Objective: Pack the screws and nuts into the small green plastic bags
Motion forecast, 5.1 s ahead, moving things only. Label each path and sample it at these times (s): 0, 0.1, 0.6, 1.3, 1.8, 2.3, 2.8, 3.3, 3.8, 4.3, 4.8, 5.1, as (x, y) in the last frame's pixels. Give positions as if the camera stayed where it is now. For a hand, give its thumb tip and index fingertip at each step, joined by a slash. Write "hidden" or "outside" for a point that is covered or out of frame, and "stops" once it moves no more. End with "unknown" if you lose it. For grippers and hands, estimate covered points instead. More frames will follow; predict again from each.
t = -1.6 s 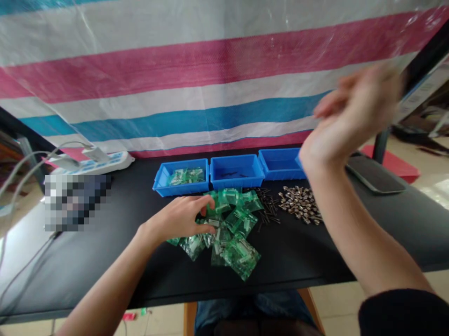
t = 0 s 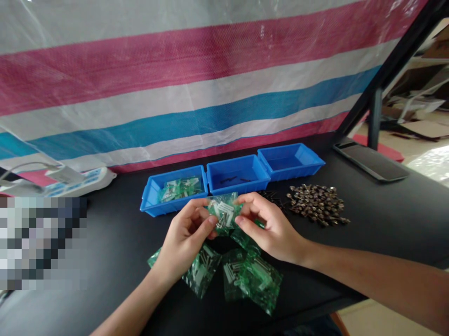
small green plastic bag of metal parts: (224, 213) (225, 213) (222, 213) (223, 221) (221, 229) (222, 230) (222, 230) (222, 229) (220, 229) (220, 231) stops
left hand: (219, 215)/(213, 208) (220, 215)/(214, 210) (219, 211)/(215, 211) (228, 222)/(227, 230) (224, 219)/(229, 227) (227, 221)/(231, 231) (226, 223)/(231, 232) (228, 224)/(232, 233) (225, 223)/(225, 234) (227, 222)/(224, 235) (226, 223)/(226, 237) (225, 220)/(228, 229)
right hand: (238, 218)/(235, 209) (238, 219)/(235, 208) (238, 224)/(234, 210) (232, 245)/(231, 231) (234, 241)/(228, 231) (234, 240)/(231, 233) (236, 246)/(230, 237) (236, 254)/(228, 236) (238, 258)/(227, 238) (235, 258)/(227, 238) (236, 257)/(227, 241) (241, 256)/(226, 241)

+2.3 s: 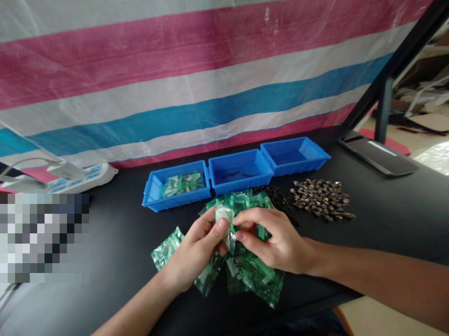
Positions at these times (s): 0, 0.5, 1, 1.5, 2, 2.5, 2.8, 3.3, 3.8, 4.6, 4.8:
small green plastic bag of metal parts: (225, 225) (225, 225) (225, 224) (223, 224) (223, 226) (224, 228) (222, 229) (219, 225) (217, 221) (215, 215) (218, 217)
left hand: (230, 216)/(234, 226) (229, 218)/(234, 227) (231, 219)/(235, 228) (228, 218)/(227, 229) (230, 217)/(227, 230) (229, 218)/(229, 232) (228, 215)/(230, 224) (224, 211)/(226, 225) (221, 213)/(221, 227) (224, 216)/(220, 218) (229, 219)/(226, 218)
right hand: (237, 235)/(234, 228) (239, 241)/(233, 232) (239, 249)/(231, 231) (241, 253)/(230, 233) (239, 252)/(230, 233) (240, 252)/(231, 236) (244, 251)/(230, 236) (243, 247)/(229, 230) (242, 253)/(225, 226) (241, 248)/(226, 222) (240, 245)/(228, 224)

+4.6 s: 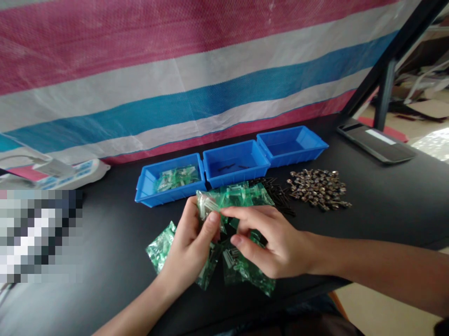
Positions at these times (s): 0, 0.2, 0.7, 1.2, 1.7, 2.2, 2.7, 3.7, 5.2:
small green plastic bag of metal parts: (209, 208) (212, 210) (220, 219) (223, 222) (223, 222) (221, 222) (226, 217) (250, 163) (238, 167)
left hand: (218, 209)/(215, 212) (223, 212)/(221, 211) (230, 224)/(227, 223) (234, 228)/(230, 228) (235, 229)/(232, 229) (230, 230)/(227, 230) (243, 226)/(235, 223) (267, 161)/(253, 166) (253, 171)/(241, 172)
right hand: (235, 241)/(220, 215) (235, 238)/(222, 217) (235, 244)/(229, 230) (235, 244)/(235, 238) (231, 244)/(237, 241) (226, 247)/(234, 246) (234, 242)/(246, 235) (260, 172)/(257, 168) (251, 181)/(258, 183)

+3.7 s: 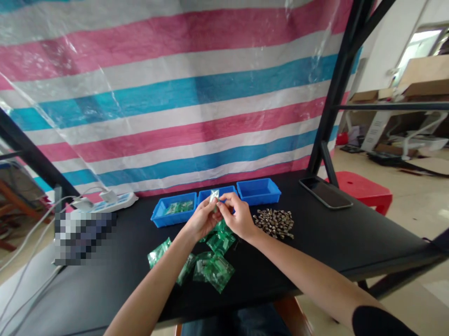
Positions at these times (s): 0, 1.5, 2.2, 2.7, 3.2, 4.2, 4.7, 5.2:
small green plastic bag of metal parts: (214, 197) (209, 198) (208, 202) (209, 204) (190, 198) (180, 210) (193, 218) (195, 220)
left hand: (219, 196)/(219, 199) (215, 201)/(213, 202) (217, 209)/(211, 209) (215, 210)/(207, 210) (198, 197)/(198, 195) (187, 210)/(185, 209) (197, 219)/(193, 217) (201, 220)/(197, 218)
right hand: (218, 202)/(219, 200) (215, 207)/(219, 208) (217, 212)/(221, 217) (220, 216)/(221, 222) (212, 219)/(213, 225) (200, 234)/(194, 236) (201, 233)/(200, 231) (200, 236)/(202, 237)

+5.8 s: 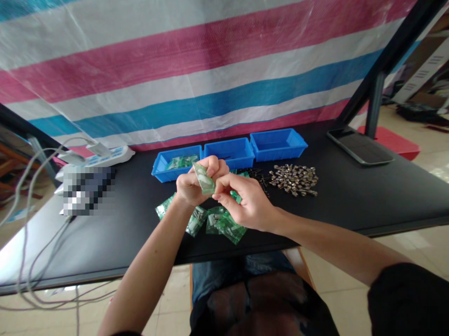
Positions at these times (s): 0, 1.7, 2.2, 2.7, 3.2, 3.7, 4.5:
small green plastic bag of metal parts: (205, 179) (189, 160) (197, 152) (207, 153) (214, 158) (218, 163) (215, 168)
left hand: (212, 176)/(205, 175) (190, 170)/(188, 160) (206, 157)/(200, 148) (215, 161)/(209, 152) (227, 166)/(224, 156) (214, 162)/(221, 157) (217, 161)/(222, 163)
right hand: (216, 195)/(222, 200) outside unknown

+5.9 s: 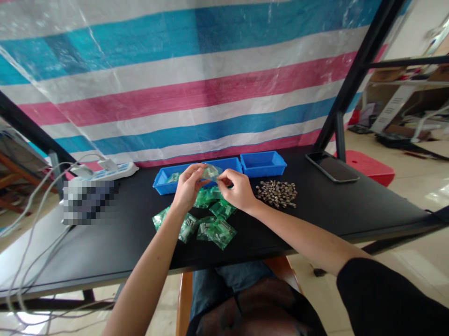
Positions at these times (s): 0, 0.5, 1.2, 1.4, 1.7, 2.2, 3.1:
small green plastic bag of metal parts: (210, 174) (214, 172) (215, 175) (217, 174) (196, 167) (184, 176) (184, 176)
left hand: (203, 169)/(205, 167) (211, 178)/(209, 166) (209, 173)/(211, 172) (214, 177)/(213, 173) (192, 168)/(187, 160) (168, 167)/(164, 165) (177, 165)/(174, 160)
right hand: (221, 182)/(218, 183) (222, 176)/(220, 172) (221, 179)/(219, 171) (221, 179)/(220, 172) (221, 177)/(219, 172) (207, 203)/(202, 204) (202, 241)/(194, 214)

